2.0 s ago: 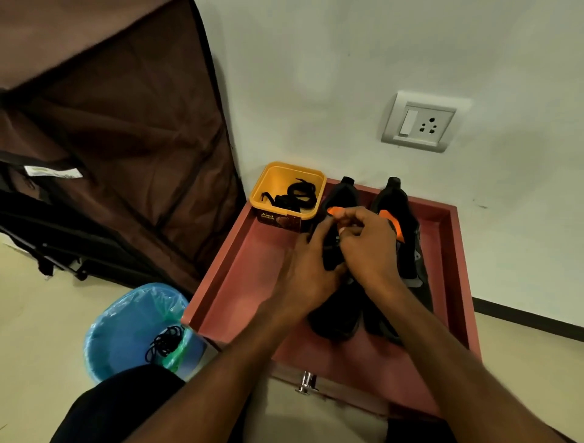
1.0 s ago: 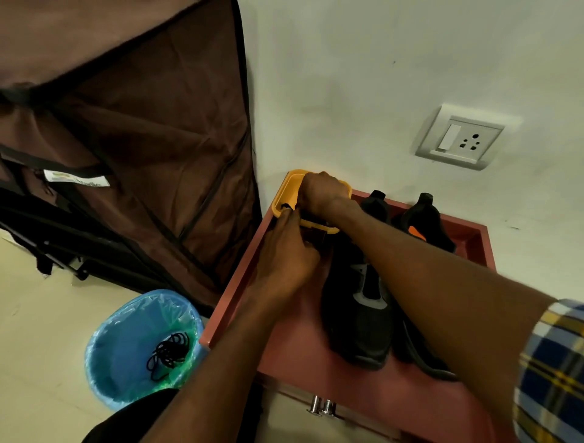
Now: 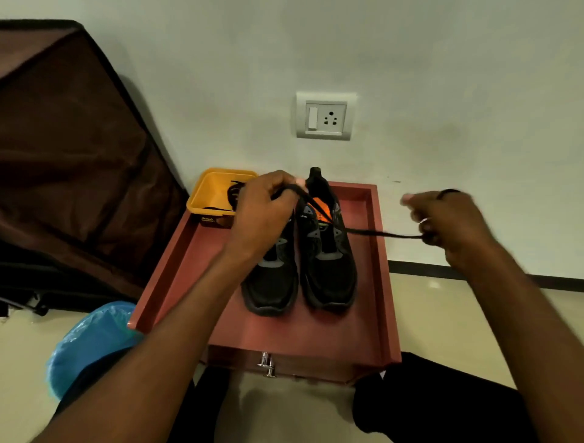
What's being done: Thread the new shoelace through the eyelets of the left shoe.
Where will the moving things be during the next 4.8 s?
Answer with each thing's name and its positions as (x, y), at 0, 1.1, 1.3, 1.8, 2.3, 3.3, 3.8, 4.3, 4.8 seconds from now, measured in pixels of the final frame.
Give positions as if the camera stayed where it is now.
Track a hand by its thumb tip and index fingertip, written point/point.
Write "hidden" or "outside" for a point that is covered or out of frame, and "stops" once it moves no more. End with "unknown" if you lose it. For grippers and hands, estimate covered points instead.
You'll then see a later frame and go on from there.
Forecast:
black shoelace: (360, 232) (370, 276) (364, 279) (372, 233) (373, 230) (387, 242) (373, 266) (370, 262) (377, 250)
left hand: (299, 182)/(305, 194) (315, 198)/(311, 215) (321, 207)/(320, 215) (318, 191)/(324, 191) (322, 201)/(324, 199) (286, 174)/(289, 188) (325, 207)/(324, 191) (307, 197)/(306, 179) (307, 208)/(309, 213)
right hand: (407, 195)/(406, 206) (361, 204)/(356, 183) (326, 216)/(320, 209) (396, 201)/(412, 164) (389, 173)/(380, 164) (402, 164)/(391, 187) (329, 216)/(326, 198) (336, 207)/(330, 214) (399, 181)/(394, 208)

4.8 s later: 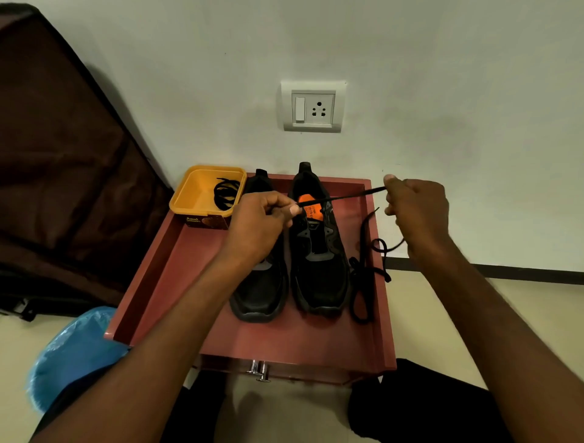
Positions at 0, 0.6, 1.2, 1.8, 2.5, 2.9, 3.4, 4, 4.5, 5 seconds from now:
black shoelace: (370, 251) (365, 274) (357, 276) (356, 283) (357, 290) (355, 294) (356, 297) (353, 302) (352, 297) (351, 280)
black shoe with orange insole: (318, 245) (319, 246) (303, 249) (305, 244) (307, 244) (306, 246) (307, 246) (305, 246) (301, 249) (300, 249)
left hand: (294, 206)/(297, 212) (304, 240)/(291, 200) (280, 244)/(276, 220) (313, 263)/(309, 245) (313, 260)/(311, 254) (313, 261)/(312, 254) (304, 249)/(314, 245) (306, 248)/(306, 253) (273, 203)/(273, 207) (275, 231)/(297, 215)
right hand: (393, 176)/(388, 205) (353, 203)/(347, 210) (360, 230)/(338, 223) (332, 250)/(331, 239) (331, 245)/(328, 252) (326, 245)/(322, 254) (320, 251)/(318, 254) (315, 242)/(309, 241) (313, 239)/(299, 224) (317, 222)/(309, 220)

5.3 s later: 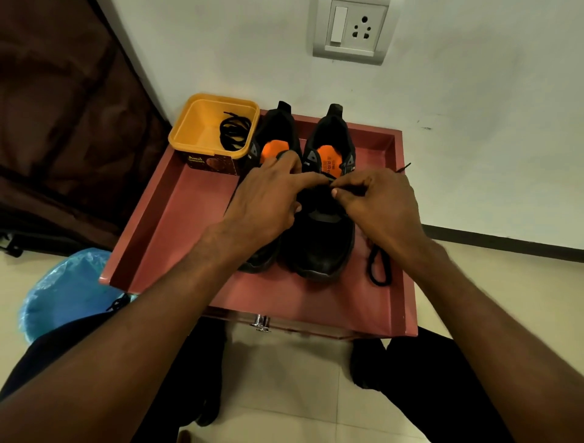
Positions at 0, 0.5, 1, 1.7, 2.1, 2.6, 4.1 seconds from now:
left hand: (295, 203)/(324, 170) (293, 201)/(322, 168) (292, 203)/(318, 177) (304, 212)/(308, 183) (298, 214)/(324, 169) (300, 215)/(316, 171) (320, 200)/(306, 189)
right hand: (336, 187)/(329, 177) (332, 191)/(324, 182) (324, 204)/(318, 199) (331, 205)/(325, 203) (328, 204)/(322, 201) (321, 204)/(317, 199) (318, 220)/(325, 189)

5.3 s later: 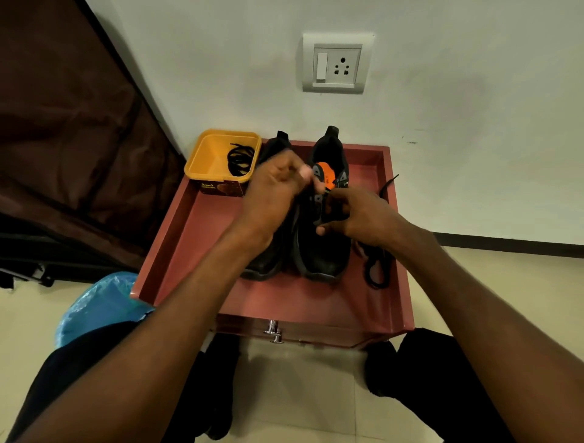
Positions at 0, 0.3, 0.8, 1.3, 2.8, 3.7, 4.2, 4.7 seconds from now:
black shoelace: (375, 260) (376, 264) (374, 262) (375, 263) (378, 243) (294, 153) (355, 193) (341, 177)
left hand: (305, 175)/(305, 182) (313, 198)/(304, 197) (307, 185)/(300, 192) (303, 226)/(299, 223) (298, 204)/(280, 221) (242, 24)/(275, 9) (303, 188)/(322, 131) (290, 161)/(300, 179)
right hand: (315, 230)/(325, 211) (310, 237)/(316, 208) (317, 234)/(323, 212) (314, 238)/(320, 211) (342, 218)/(338, 184) (346, 74)/(304, 123) (333, 144)/(333, 216) (385, 140)/(382, 175)

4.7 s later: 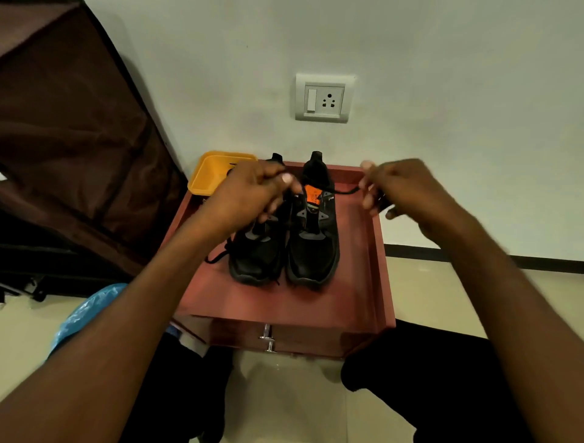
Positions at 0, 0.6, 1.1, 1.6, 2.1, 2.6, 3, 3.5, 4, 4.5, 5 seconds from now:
black shoelace: (328, 191) (309, 290) (333, 262) (298, 184) (349, 214) (324, 195) (302, 237) (299, 238) (302, 237) (296, 242) (299, 236)
left hand: (286, 177)/(294, 193) (299, 217)/(315, 217) (308, 208)/(293, 228) (266, 88)/(288, 73) (256, 182)/(253, 173) (298, 184)/(302, 194) (311, 188)/(303, 189) (306, 195)/(299, 194) (289, 208)/(306, 201) (287, 220)/(309, 190) (292, 222)/(303, 198)
right hand: (364, 161)/(363, 190) (329, 221)/(341, 234) (319, 221)/(318, 228) (349, 99)/(324, 125) (339, 159)/(324, 169) (371, 181)/(361, 195) (309, 199)/(302, 200) (305, 202)/(304, 197) (318, 207)/(316, 208) (320, 213)/(312, 207) (312, 219)/(308, 216)

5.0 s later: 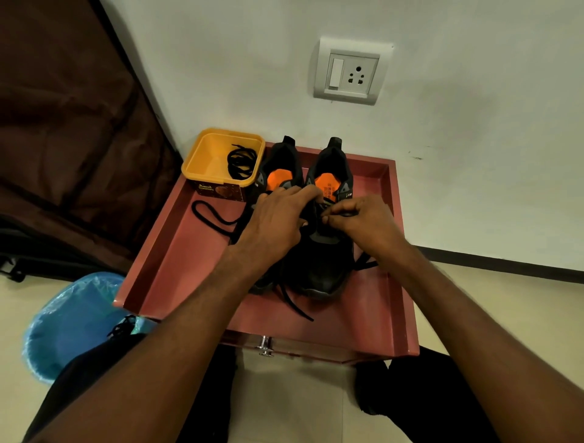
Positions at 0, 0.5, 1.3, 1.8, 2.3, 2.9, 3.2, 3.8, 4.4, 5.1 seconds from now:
black shoelace: (310, 237) (312, 235) (314, 235) (301, 236) (303, 241) (304, 241) (294, 233) (296, 231) (294, 233) (277, 205)
left hand: (303, 221)/(318, 193) (305, 222)/(321, 188) (309, 219)/(312, 212) (294, 195)/(305, 196) (301, 216)/(301, 211) (315, 216)/(309, 208) (290, 169)/(288, 169) (299, 168)/(301, 178) (302, 194)/(309, 195) (253, 172)/(253, 163)
right hand: (327, 218)/(322, 215) (323, 221)/(319, 218) (325, 222)/(317, 219) (310, 236)/(320, 216) (311, 240)/(324, 219) (311, 240)/(321, 217) (309, 240)/(322, 207) (311, 240)/(325, 214) (313, 240)/(325, 217) (293, 234)/(295, 214)

